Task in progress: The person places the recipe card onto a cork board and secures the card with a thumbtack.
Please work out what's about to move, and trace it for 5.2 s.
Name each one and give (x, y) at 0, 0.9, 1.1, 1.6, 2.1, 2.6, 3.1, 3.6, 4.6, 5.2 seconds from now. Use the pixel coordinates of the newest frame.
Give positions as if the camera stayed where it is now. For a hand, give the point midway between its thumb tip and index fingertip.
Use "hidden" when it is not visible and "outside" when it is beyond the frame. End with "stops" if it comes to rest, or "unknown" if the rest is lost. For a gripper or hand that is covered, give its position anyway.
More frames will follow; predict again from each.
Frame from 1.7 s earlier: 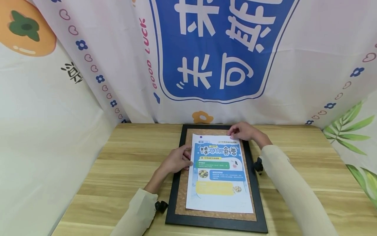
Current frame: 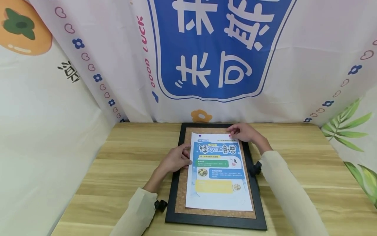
black thumbtack: (259, 172) (259, 172) (259, 172) (259, 172) (259, 172) (259, 172) (259, 171) (261, 172) (251, 176) (239, 178)
right hand: (223, 134) (232, 141) (235, 144) (244, 153) (250, 165) (253, 169) (252, 170) (254, 174) (244, 174) (232, 177)

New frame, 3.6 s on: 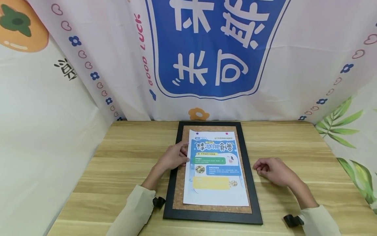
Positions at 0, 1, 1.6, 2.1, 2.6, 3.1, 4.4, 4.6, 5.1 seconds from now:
black thumbtack: (257, 169) (247, 173) (236, 174) (227, 178) (223, 179) (218, 180) (195, 188) (196, 191) (196, 196)
right hand: (250, 171) (240, 171) (229, 173) (221, 177) (217, 178) (213, 178) (189, 187) (190, 189) (190, 195)

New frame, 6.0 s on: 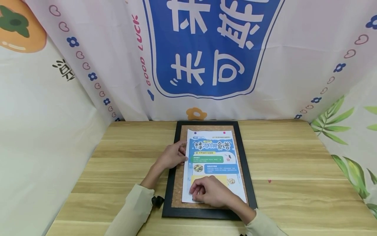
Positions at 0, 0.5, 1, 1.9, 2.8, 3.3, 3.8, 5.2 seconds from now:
right hand: (187, 197) (187, 196) (186, 195) (186, 194) (193, 190) (209, 186) (234, 175) (262, 178)

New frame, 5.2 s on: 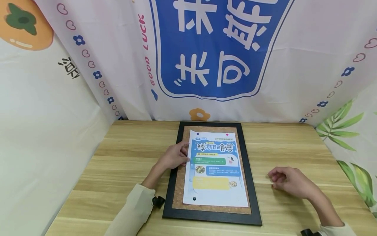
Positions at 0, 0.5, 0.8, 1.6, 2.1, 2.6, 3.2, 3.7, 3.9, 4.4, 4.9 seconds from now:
pink thumbtack: (273, 186) (271, 185) (271, 185) (269, 184) (268, 185) (260, 183) (251, 181) (243, 185) (241, 186) (236, 191) (234, 196)
right hand: (265, 182) (265, 185) (264, 186) (261, 184) (261, 185) (253, 181) (244, 181) (236, 184) (234, 185) (229, 191) (227, 195)

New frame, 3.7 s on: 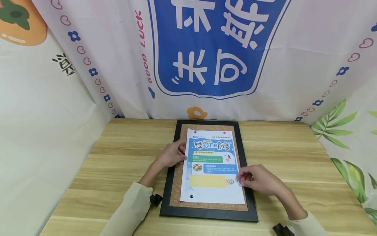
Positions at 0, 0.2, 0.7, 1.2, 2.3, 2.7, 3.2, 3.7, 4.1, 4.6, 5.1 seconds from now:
pink thumbtack: (240, 183) (238, 184) (233, 189) (231, 193) (230, 199) (229, 198) stops
right hand: (233, 181) (231, 183) (226, 188) (224, 193) (223, 199) (221, 197) (222, 196) (224, 195) stops

